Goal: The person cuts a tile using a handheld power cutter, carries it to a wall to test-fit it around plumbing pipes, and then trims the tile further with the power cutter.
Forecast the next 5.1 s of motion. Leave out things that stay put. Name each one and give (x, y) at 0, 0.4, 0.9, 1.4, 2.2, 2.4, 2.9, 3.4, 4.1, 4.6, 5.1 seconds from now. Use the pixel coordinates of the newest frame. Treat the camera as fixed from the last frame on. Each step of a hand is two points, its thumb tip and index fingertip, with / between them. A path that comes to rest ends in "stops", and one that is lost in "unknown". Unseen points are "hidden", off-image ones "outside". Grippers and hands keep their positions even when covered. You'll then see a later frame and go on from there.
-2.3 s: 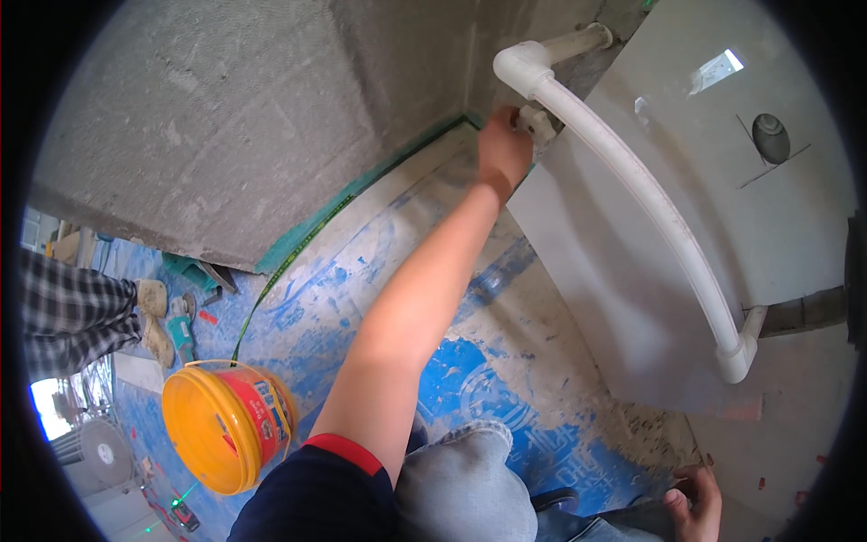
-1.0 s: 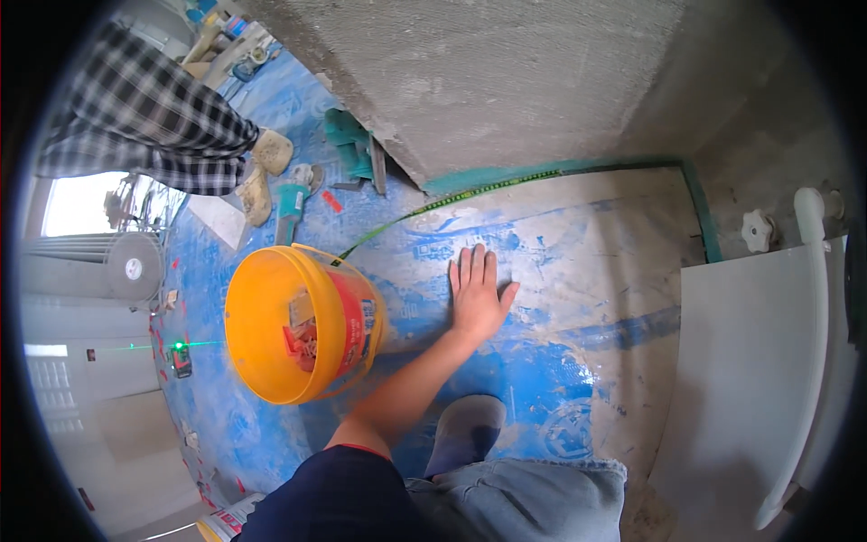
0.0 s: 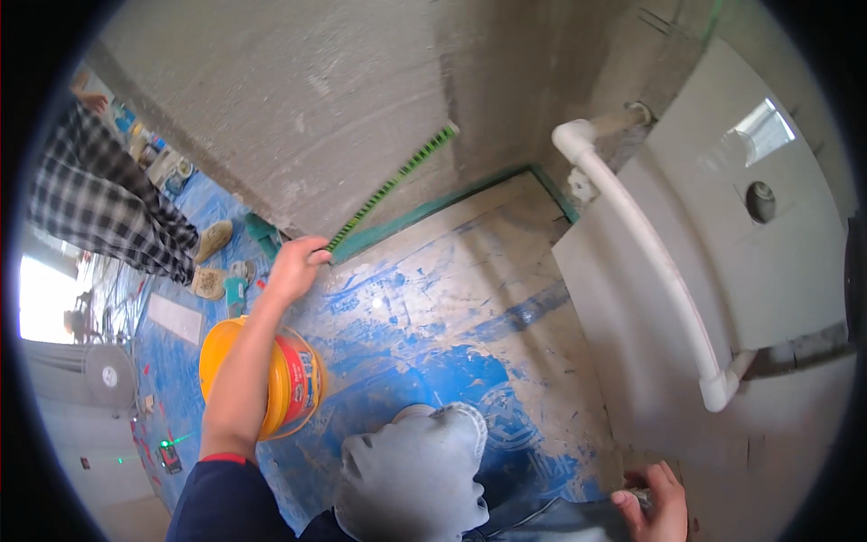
large white tile with cutouts and ribbed back: (691, 264) (691, 264) (691, 264) (691, 264) (707, 289) (705, 289) (668, 300) (638, 311) (615, 334) (613, 366) (523, 429)
green tape measure: (373, 203) (226, 100) (237, 450) stops
left hand: (323, 257)/(324, 248) (165, 239)/(167, 227) (189, 338)/(187, 314) (559, 230)/(547, 214) (604, 219)/(595, 217) (594, 218)/(583, 219) (552, 229)/(541, 234) (516, 239)/(505, 237) (474, 267)/(470, 270) (450, 274)/(444, 282) (383, 304)/(361, 318)
right hand: (624, 492)/(636, 475) (588, 476)/(608, 449) (583, 463)/(597, 438) (680, 478)/(685, 469) (711, 451)/(714, 448) (708, 455)/(710, 451) (688, 468)/(685, 465) (664, 475)/(660, 469) (648, 483)/(632, 479) (643, 501)/(628, 498) (594, 528)/(583, 524)

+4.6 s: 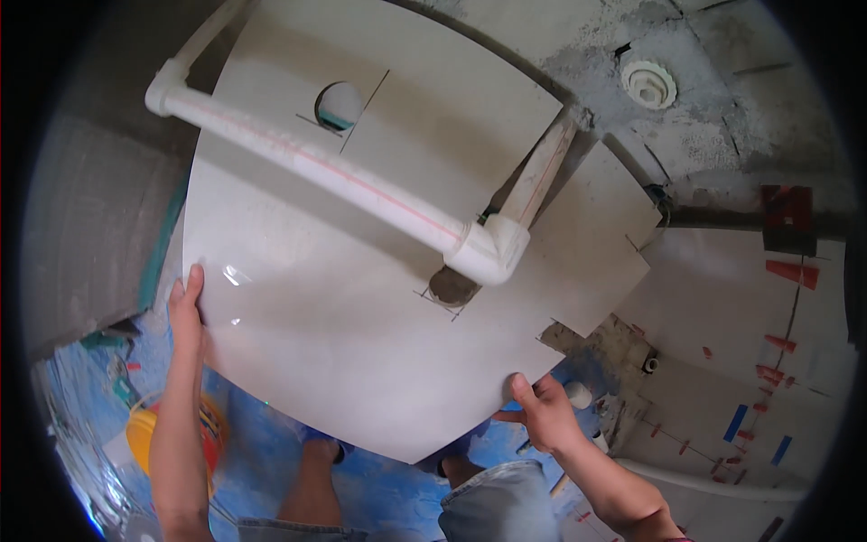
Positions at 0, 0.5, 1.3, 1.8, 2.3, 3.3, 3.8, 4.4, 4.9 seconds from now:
large white tile with cutouts and ribbed back: (386, 251) (338, 351) outside hidden hidden hidden hidden hidden (42, 331)
left hand: (194, 267)/(205, 269) (172, 333)/(180, 347) outside unknown
right hand: (517, 375)/(505, 370) (473, 425)/(475, 412) outside unknown

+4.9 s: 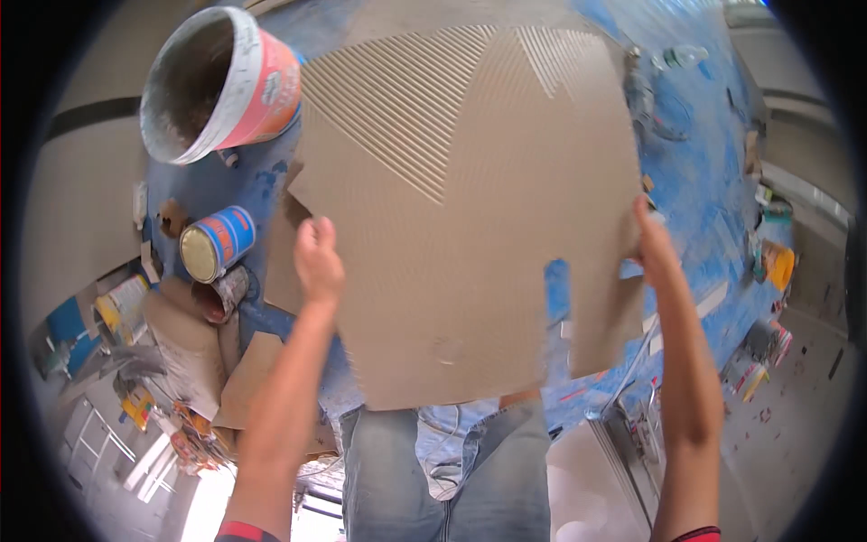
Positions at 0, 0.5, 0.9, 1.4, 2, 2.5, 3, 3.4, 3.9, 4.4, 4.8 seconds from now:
large white tile with cutouts and ribbed back: (467, 217) (487, 166) (474, 163) (446, 175) (438, 179) (431, 181) (451, 169) stops
handheld power cutter with blue handle: (632, 227) (632, 227) (632, 227) (632, 227) (632, 227) (632, 227) (632, 227) (632, 227) (633, 227) (607, 233) (522, 224)
left hand: (326, 219)/(329, 233) (494, 290)/(495, 290) (539, 274)/(539, 271) (543, 256)/(550, 252) (530, 237)/(536, 237) (524, 227)/(536, 227) (478, 211)/(483, 210) (364, 135)/(346, 106) (371, 139)/(348, 105) (407, 143)/(392, 130) (486, 210)/(475, 199)
right hand: (639, 197)/(629, 216) (545, 20)/(573, 37) (432, 45)/(468, 53) (389, 86)/(414, 82) (366, 104)/(383, 97) (356, 113)/(372, 106) (513, 88)/(514, 65) (683, 239)/(691, 248) (657, 246)/(647, 240) (676, 242)/(660, 234) (641, 247)/(633, 234)

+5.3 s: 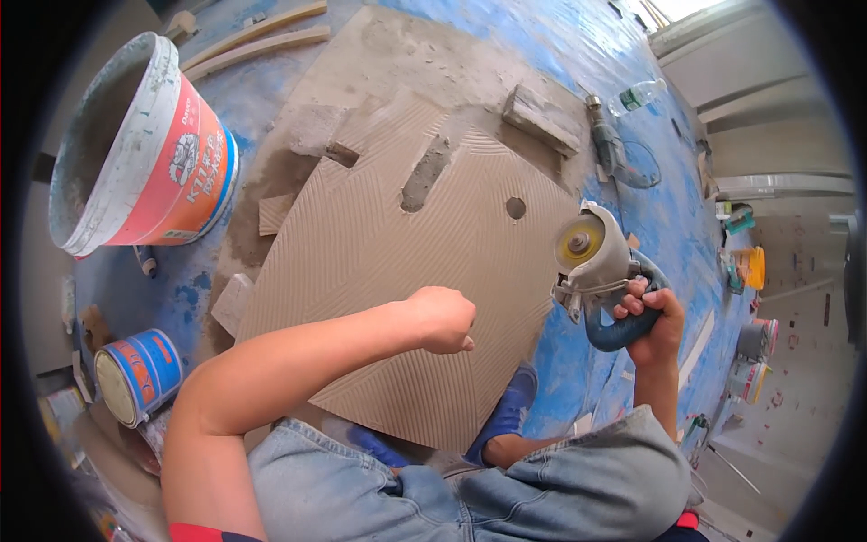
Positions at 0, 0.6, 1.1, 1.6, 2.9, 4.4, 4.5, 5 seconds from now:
handheld power cutter with blue handle: (604, 278) (533, 251) (470, 214) (457, 223) stops
left hand: (469, 345)/(448, 334) (441, 336)/(411, 331) (391, 258)/(402, 274) (387, 235)/(391, 260) (385, 237)/(390, 260) (398, 247)/(394, 272) stops
right hand: (651, 294)/(648, 283) (589, 226)/(576, 228) (491, 205)/(491, 197) (463, 223)/(467, 220) (458, 222)/(452, 219) (464, 223)/(466, 219) stops

